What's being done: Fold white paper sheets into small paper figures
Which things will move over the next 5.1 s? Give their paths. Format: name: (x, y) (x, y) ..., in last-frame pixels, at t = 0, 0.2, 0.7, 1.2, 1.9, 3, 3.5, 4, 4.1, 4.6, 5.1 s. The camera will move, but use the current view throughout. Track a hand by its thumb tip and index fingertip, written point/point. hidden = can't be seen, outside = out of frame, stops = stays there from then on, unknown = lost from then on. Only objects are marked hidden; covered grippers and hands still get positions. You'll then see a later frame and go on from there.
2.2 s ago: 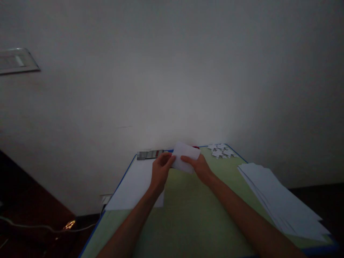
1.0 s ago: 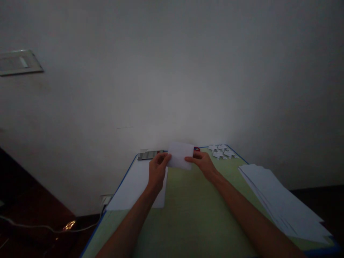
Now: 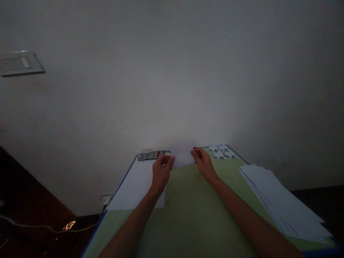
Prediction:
small folded white paper: (183, 156) (182, 155) (180, 155) (181, 154) (180, 155) (178, 153) (180, 163) (181, 161) (182, 158) (185, 158) (182, 160)
left hand: (175, 157)/(172, 160) (174, 157)/(173, 161) (173, 157)/(171, 160) (173, 156)/(172, 157) (171, 156)/(171, 159) (166, 151)/(169, 153) (176, 158)/(173, 156) (179, 158)/(175, 158) (177, 157)/(175, 158) (176, 157)/(178, 156) (183, 165)/(176, 160)
right hand: (191, 151)/(192, 154) (192, 150)/(192, 153) (191, 151)/(190, 154) (191, 151)/(190, 156) (190, 152)/(190, 155) (186, 156)/(189, 155) (186, 163)/(183, 160) (190, 151)/(186, 146) (187, 154)/(184, 150) (188, 154)/(189, 153) (189, 156)/(184, 150)

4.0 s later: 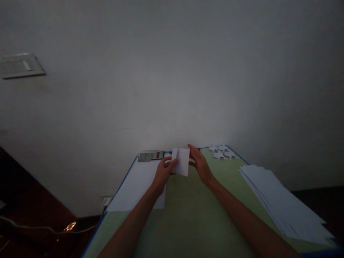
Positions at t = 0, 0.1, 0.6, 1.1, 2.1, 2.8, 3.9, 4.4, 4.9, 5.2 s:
left hand: (178, 159)/(175, 159) (177, 157)/(175, 159) (176, 158)/(178, 157) (183, 166)/(176, 161) (184, 173)/(178, 156) (187, 172)/(180, 156) (181, 165)/(179, 155) (188, 170)/(181, 158) (179, 171)/(178, 158) (177, 172)/(178, 159)
right hand: (190, 152)/(185, 147) (186, 154)/(184, 150) (188, 155)/(189, 153) (189, 157)/(184, 150) (180, 164)/(182, 150) (182, 159)/(182, 156) (180, 165)/(178, 156) (177, 168)/(177, 158) (181, 164)/(182, 164) (181, 163)/(181, 164)

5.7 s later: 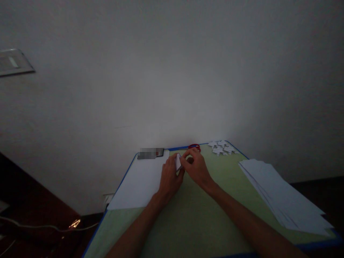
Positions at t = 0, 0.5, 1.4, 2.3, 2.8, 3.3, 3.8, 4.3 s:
small folded white paper: (178, 163) (175, 162) (175, 163) (175, 161) (173, 161) (175, 157) (175, 152) (177, 153)
left hand: (182, 167)/(179, 155) (183, 161)/(180, 158) (183, 161)/(182, 159) (182, 161)/(181, 157) (178, 164)/(177, 158) (182, 164)/(172, 149) (171, 156)/(172, 151) (173, 157)/(174, 152)
right hand: (181, 157)/(183, 159) (178, 160)/(177, 152) (176, 162)/(175, 153) (175, 162)/(175, 152) (173, 164)/(173, 161) (179, 158)/(175, 154) (182, 155)/(178, 150) (183, 155)/(180, 150)

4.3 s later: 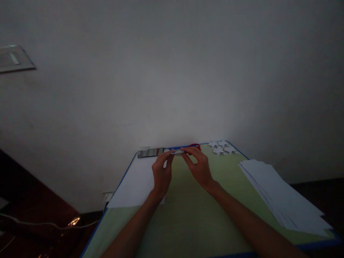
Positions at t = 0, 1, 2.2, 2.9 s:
small folded white paper: (177, 152) (179, 160) (180, 163) (181, 164)
left hand: (173, 156)/(175, 151) (175, 158)/(175, 155) (176, 160)/(177, 153) (177, 159)/(178, 159)
right hand: (183, 154)/(181, 149) (183, 160)/(180, 149) (185, 159)/(179, 152) (184, 158)/(182, 156)

